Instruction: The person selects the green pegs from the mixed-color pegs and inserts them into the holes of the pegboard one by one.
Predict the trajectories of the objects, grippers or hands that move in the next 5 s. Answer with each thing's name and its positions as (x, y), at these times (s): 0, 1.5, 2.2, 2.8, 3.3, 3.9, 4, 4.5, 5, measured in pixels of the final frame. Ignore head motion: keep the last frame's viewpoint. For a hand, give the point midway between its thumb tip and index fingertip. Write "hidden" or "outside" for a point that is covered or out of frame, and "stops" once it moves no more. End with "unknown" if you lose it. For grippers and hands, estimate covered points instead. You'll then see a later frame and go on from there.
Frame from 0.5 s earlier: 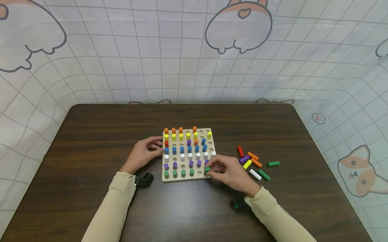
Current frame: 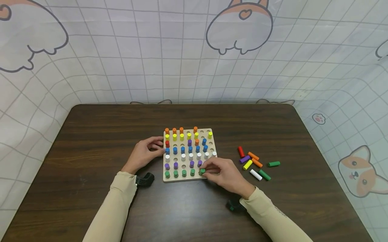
right hand: (202, 171) (228, 158) (252, 149) (263, 149) (268, 152) (266, 157) stops

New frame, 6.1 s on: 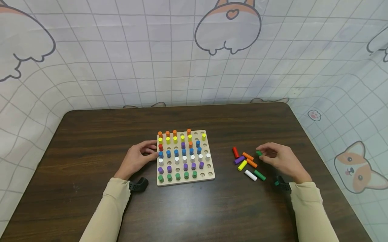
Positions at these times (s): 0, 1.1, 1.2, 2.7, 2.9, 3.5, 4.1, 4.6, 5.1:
green cylindrical peg: (259, 154) (241, 155) (238, 157) (218, 168) (217, 169) (212, 170) (205, 172) stops
right hand: (255, 152) (237, 156) (235, 156) (216, 168) (215, 169) (210, 169) (204, 171) (203, 171) (205, 169)

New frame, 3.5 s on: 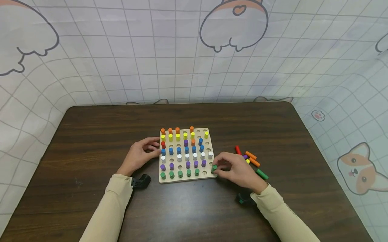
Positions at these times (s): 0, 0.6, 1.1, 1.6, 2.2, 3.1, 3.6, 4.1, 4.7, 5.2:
green cylindrical peg: (214, 169) (207, 170) stops
right hand: (212, 168) (206, 169) (205, 170) (207, 167) (224, 161) (249, 167) (256, 171) (259, 172) (258, 173) (259, 169)

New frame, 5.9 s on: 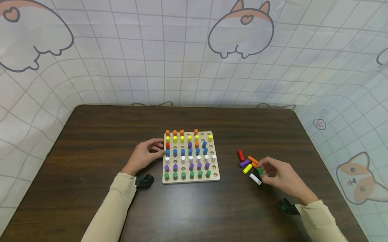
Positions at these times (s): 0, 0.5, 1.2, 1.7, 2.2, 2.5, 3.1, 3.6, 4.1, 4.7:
green cylindrical peg: (261, 172) (254, 167) (242, 165) (231, 166) (228, 168) (226, 167) (223, 167) (221, 169) (219, 170) (218, 172)
right hand: (256, 170) (250, 166) (240, 163) (230, 165) (226, 166) (224, 167) (221, 166) (219, 168) (218, 170) (216, 171)

